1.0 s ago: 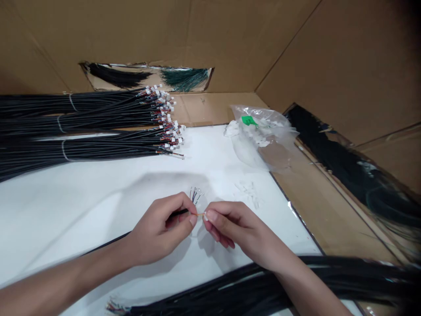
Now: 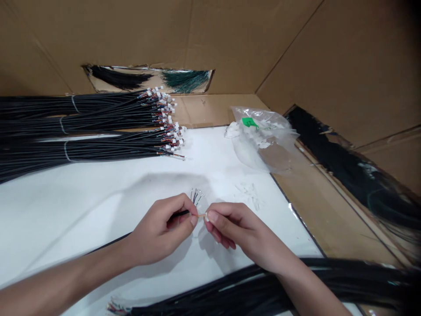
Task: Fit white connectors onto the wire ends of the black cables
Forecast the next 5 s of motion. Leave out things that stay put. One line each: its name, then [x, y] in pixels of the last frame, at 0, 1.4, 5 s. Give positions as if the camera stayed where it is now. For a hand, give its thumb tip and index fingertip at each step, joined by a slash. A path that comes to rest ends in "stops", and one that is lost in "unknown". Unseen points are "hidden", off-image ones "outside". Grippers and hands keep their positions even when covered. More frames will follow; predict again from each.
black multi-wire cable: [109, 243] [109, 243] [96, 249]
right hand: [203, 212]/[214, 236] [204, 212]/[212, 235] [208, 209]/[216, 224]

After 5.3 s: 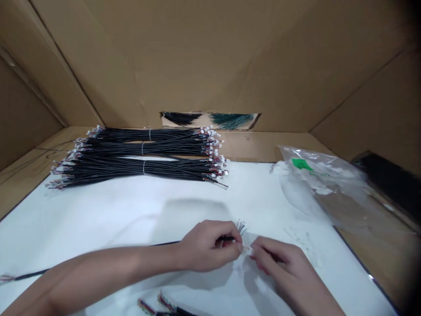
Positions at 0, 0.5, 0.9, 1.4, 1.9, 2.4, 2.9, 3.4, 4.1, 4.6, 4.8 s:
black multi-wire cable: [155, 245] [164, 244] [165, 243] [164, 245] [163, 244] [157, 244] [157, 244] [155, 244] [149, 238] [152, 232] [153, 231]
small white connector: [250, 251] [249, 251] [250, 251] [250, 252] [250, 255] [255, 264] [255, 263] [255, 264] [252, 259] [250, 256] [249, 255]
left hand: [239, 249]/[239, 251] [238, 246]/[237, 252] [238, 246]/[236, 252] [238, 244]/[236, 252] [238, 245]/[236, 252] [241, 256]/[244, 263] [241, 257]/[244, 262] [242, 259]/[244, 265] [235, 248]/[235, 253] [239, 250]/[236, 258] [240, 249]/[239, 257]
right hand: [252, 244]/[262, 267] [250, 254]/[268, 280] [251, 252]/[275, 286] [261, 266]/[281, 294] [251, 250]/[248, 253] [265, 236]/[247, 228] [267, 233]/[248, 230] [266, 236]/[244, 230] [275, 238]/[255, 236] [278, 244]/[259, 237] [278, 247]/[258, 232]

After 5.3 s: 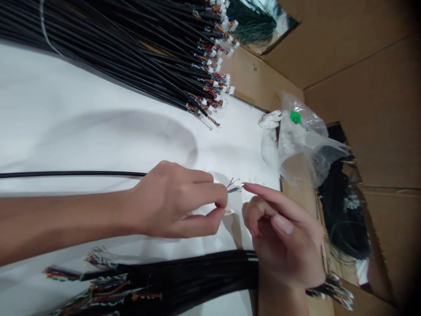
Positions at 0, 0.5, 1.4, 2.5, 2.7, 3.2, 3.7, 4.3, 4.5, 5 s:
black multi-wire cable: [69, 173] [69, 173] [72, 172] [71, 194] [71, 198] [70, 204] [67, 204] [27, 215] [11, 219] hidden
small white connector: [231, 212] [233, 210] [243, 216] [292, 275] [300, 279] [311, 288] [296, 268] [255, 229] [250, 228] [231, 215]
left hand: [218, 204]/[216, 211] [223, 204]/[232, 188] [234, 197]/[236, 199] [276, 236]/[299, 247] [284, 239]/[303, 255] [284, 237]/[298, 254] [276, 229]/[292, 231] [258, 209]/[242, 208] [253, 209]/[238, 209] [237, 207]/[231, 200]
right hand: [268, 209]/[248, 185] [272, 209]/[248, 181] [259, 189]/[254, 191] [320, 241]/[319, 242] [321, 242]/[322, 244] [320, 243]/[312, 243] [310, 236]/[294, 233] [269, 211]/[243, 205] [261, 210]/[240, 208] [250, 210]/[230, 208]

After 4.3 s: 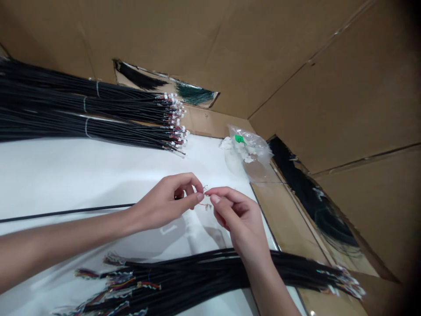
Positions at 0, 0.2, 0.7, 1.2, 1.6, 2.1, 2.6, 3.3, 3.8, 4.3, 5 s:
black multi-wire cable: [86, 210] [82, 209] [85, 208] [94, 204] [101, 202] [105, 201] [107, 200] [107, 199] [103, 200] [101, 201] [100, 202]
small white connector: [209, 207] [207, 208] [198, 205] [197, 207] [200, 200] [198, 200] [199, 202] [199, 202] [197, 201] stops
left hand: [205, 193]/[201, 197] [204, 195]/[199, 199] [198, 197]/[197, 197] [195, 197]/[191, 201] [193, 195]/[190, 199] [192, 201]/[190, 206] [194, 204]/[193, 208] [195, 201]/[195, 205] [193, 200]/[195, 204] [190, 200]/[194, 203] [189, 202]/[195, 205]
right hand: [210, 192]/[202, 197] [206, 193]/[202, 200] [202, 196]/[197, 201] [198, 195]/[194, 201] [198, 198]/[197, 206] [197, 198]/[195, 206] [197, 198]/[195, 209] [194, 202]/[192, 209] [194, 200]/[191, 209] [195, 199]/[190, 208] [196, 201]/[194, 208]

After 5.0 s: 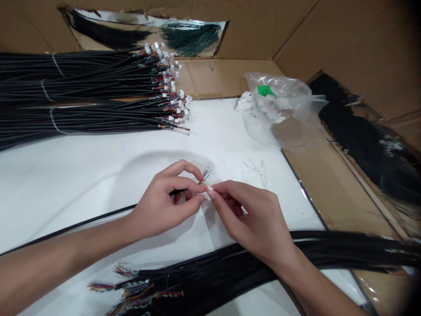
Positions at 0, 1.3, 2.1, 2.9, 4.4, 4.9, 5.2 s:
black multi-wire cable: [84, 221] [77, 226] [79, 226] [78, 225] [70, 223] stops
small white connector: [210, 189] [199, 201] [204, 204] [212, 193] [212, 200] [212, 200] [216, 195]
left hand: [201, 195]/[210, 198] [194, 182]/[206, 183] [202, 192]/[212, 190] [202, 196]/[202, 203] [206, 203]/[209, 207] [207, 202]/[208, 206] [205, 199]/[209, 201]
right hand: [211, 192]/[210, 200] [216, 185]/[214, 188] [211, 196]/[210, 194] [210, 193]/[211, 195] [209, 199]/[210, 205] [209, 199]/[210, 205] [218, 202]/[214, 191]

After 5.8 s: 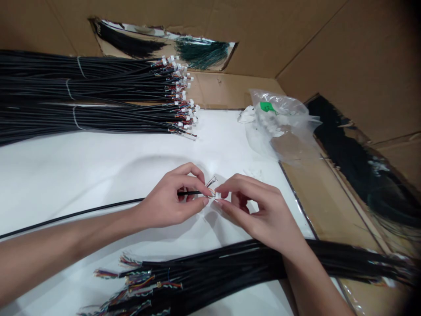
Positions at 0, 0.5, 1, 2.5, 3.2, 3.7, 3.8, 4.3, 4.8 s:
black multi-wire cable: [86, 211] [85, 210] [84, 211] [88, 206] [90, 203] [91, 202] [91, 202] stops
left hand: [206, 198]/[212, 200] [211, 200]/[212, 201] [210, 200]/[210, 202] [216, 207]/[214, 204] [211, 202]/[212, 205] stops
right hand: [217, 200]/[216, 200] [216, 199]/[216, 203] [216, 199]/[213, 201] [216, 196]/[216, 207] [219, 198]/[215, 207] [217, 200]/[215, 212] stops

